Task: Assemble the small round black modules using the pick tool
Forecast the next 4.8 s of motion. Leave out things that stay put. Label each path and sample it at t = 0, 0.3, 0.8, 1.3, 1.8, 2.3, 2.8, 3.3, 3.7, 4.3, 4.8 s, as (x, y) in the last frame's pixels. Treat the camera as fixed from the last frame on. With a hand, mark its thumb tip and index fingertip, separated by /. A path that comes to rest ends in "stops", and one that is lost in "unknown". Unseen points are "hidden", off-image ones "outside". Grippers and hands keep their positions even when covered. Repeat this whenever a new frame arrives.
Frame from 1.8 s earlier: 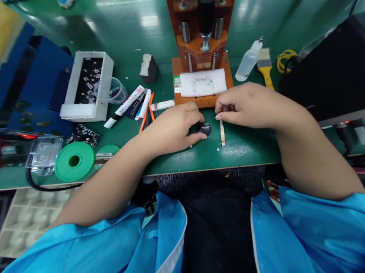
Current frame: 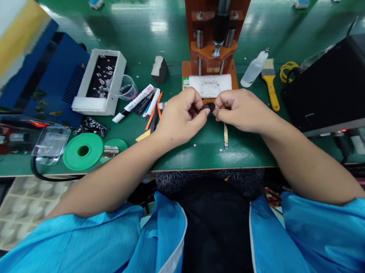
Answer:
small round black module: (209, 108) (209, 110) (208, 108) (200, 101) (203, 100) (205, 102) (206, 104) (207, 105) (208, 104) (208, 105) (205, 102)
left hand: (203, 111)/(196, 112) (202, 112)/(198, 115) (200, 110)/(196, 112) (196, 105)/(189, 106) (211, 100)/(189, 101) (213, 99)/(191, 103) (213, 102)/(194, 105) (211, 106)/(194, 106) (211, 109)/(197, 111) (206, 111)/(196, 112) (211, 101)/(191, 102)
right hand: (213, 116)/(218, 116) (216, 117)/(221, 116) (217, 117)/(220, 116) (216, 121)/(221, 118) (211, 112)/(215, 110) (211, 108)/(214, 108) (211, 111)/(214, 109) (211, 112)/(216, 111) (213, 113)/(218, 110) (214, 114)/(219, 111) (209, 108)/(214, 109)

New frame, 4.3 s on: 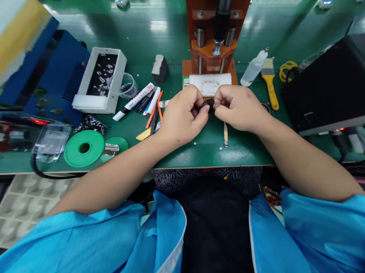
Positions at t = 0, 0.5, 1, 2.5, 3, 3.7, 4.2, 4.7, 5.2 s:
small round black module: (208, 103) (205, 101) (207, 102) (203, 96) (206, 99) stops
left hand: (206, 109)/(196, 110) (211, 99)/(191, 100) (210, 105)/(196, 108) (216, 93)/(189, 99) (219, 96)/(193, 101) (221, 95)/(195, 101) (223, 98)/(198, 103) (222, 97)/(198, 105) (221, 99)/(198, 105)
right hand: (214, 113)/(219, 110) (208, 107)/(214, 107) (213, 109)/(216, 108) (211, 103)/(214, 99) (201, 104)/(211, 97) (204, 102)/(210, 99) (206, 101)/(213, 101) (204, 99)/(212, 100) (205, 98)/(212, 100)

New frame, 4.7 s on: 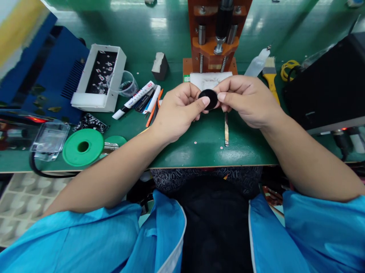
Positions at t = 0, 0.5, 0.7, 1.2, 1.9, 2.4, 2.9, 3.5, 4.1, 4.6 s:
small round black module: (208, 99) (208, 99) (207, 98) (207, 98) (212, 102) (208, 99) (209, 101) (210, 105) stops
left hand: (224, 96)/(199, 103) (222, 98)/(199, 104) (220, 98)/(198, 102) (221, 98)/(198, 102) (227, 102)/(201, 105) (224, 96)/(198, 103) (215, 104)/(200, 108) (209, 108)/(203, 114) (208, 108)/(202, 114) (203, 109)/(201, 113)
right hand: (204, 98)/(213, 99) (206, 97)/(213, 99) (205, 100)/(211, 97) (204, 100)/(210, 98) (210, 101)/(211, 101) (209, 98)/(216, 96) (208, 97)/(215, 98) (211, 105)/(214, 104) (214, 106)/(214, 102) (214, 106)/(214, 107)

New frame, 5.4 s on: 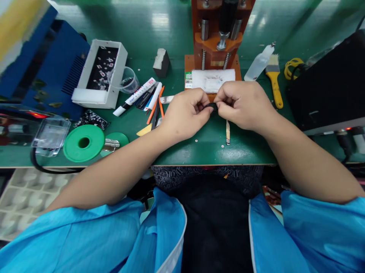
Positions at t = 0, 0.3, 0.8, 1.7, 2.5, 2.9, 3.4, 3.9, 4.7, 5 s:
small round black module: (212, 106) (212, 104) (211, 103) (204, 97) (210, 101) (211, 103) (213, 102) (208, 97) (209, 93) (210, 94)
left hand: (204, 110)/(202, 113) (208, 109)/(204, 110) (210, 104)/(202, 105) (204, 96)/(194, 98) (207, 102)/(200, 105) (211, 102)/(202, 105) (212, 102)/(202, 105) (209, 97)/(198, 100) (222, 91)/(199, 96) (216, 95)/(202, 100)
right hand: (219, 106)/(216, 109) (219, 103)/(218, 105) (215, 94)/(217, 100) (223, 79)/(230, 88) (213, 94)/(215, 100) (213, 96)/(216, 101) (220, 100)/(223, 100) (220, 94)/(228, 96) (215, 92)/(220, 93) (205, 91)/(217, 95)

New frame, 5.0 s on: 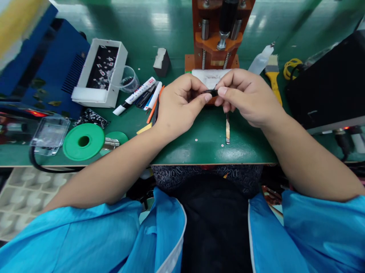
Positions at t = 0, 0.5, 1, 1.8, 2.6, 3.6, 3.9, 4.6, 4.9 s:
small round black module: (210, 93) (214, 95) (213, 94) (213, 93) (211, 96) (209, 95) (203, 90) (209, 96) (211, 97)
left hand: (216, 94)/(202, 99) (213, 97)/(203, 102) (212, 98)/(204, 101) (212, 95)/(203, 102) (211, 97)/(203, 102) (209, 93)/(199, 95) (205, 88)/(194, 91) (215, 94)/(200, 98) (210, 100)/(201, 101)
right hand: (205, 90)/(217, 94) (213, 96)/(218, 95) (213, 90)/(220, 95) (211, 87)/(219, 94) (212, 91)/(218, 96) (210, 89)/(223, 95) (211, 88)/(226, 94) (209, 92)/(219, 97) (212, 99)/(220, 101)

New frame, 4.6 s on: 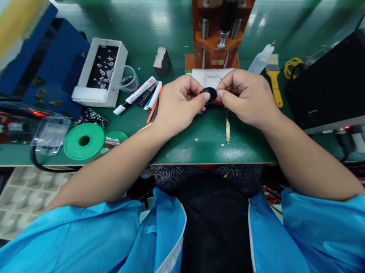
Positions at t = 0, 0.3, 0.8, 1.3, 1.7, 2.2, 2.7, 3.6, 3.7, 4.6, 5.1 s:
small round black module: (209, 96) (211, 97) (210, 98) (207, 93) (197, 85) (205, 87) (209, 92) stops
left hand: (215, 94)/(200, 97) (210, 100)/(201, 101) (209, 96)/(202, 99) (206, 92)/(198, 94) (200, 82)/(190, 87) (205, 84)/(196, 90) (223, 84)/(202, 95) (225, 87)/(203, 97) (226, 88)/(204, 98) (223, 91)/(203, 97) (228, 87)/(205, 99)
right hand: (209, 91)/(219, 96) (212, 99)/(220, 100) (212, 98)/(223, 99) (211, 102)/(221, 102) (212, 110)/(219, 110) (221, 95)/(220, 92) (207, 97)/(214, 94) (213, 101)/(214, 93) stops

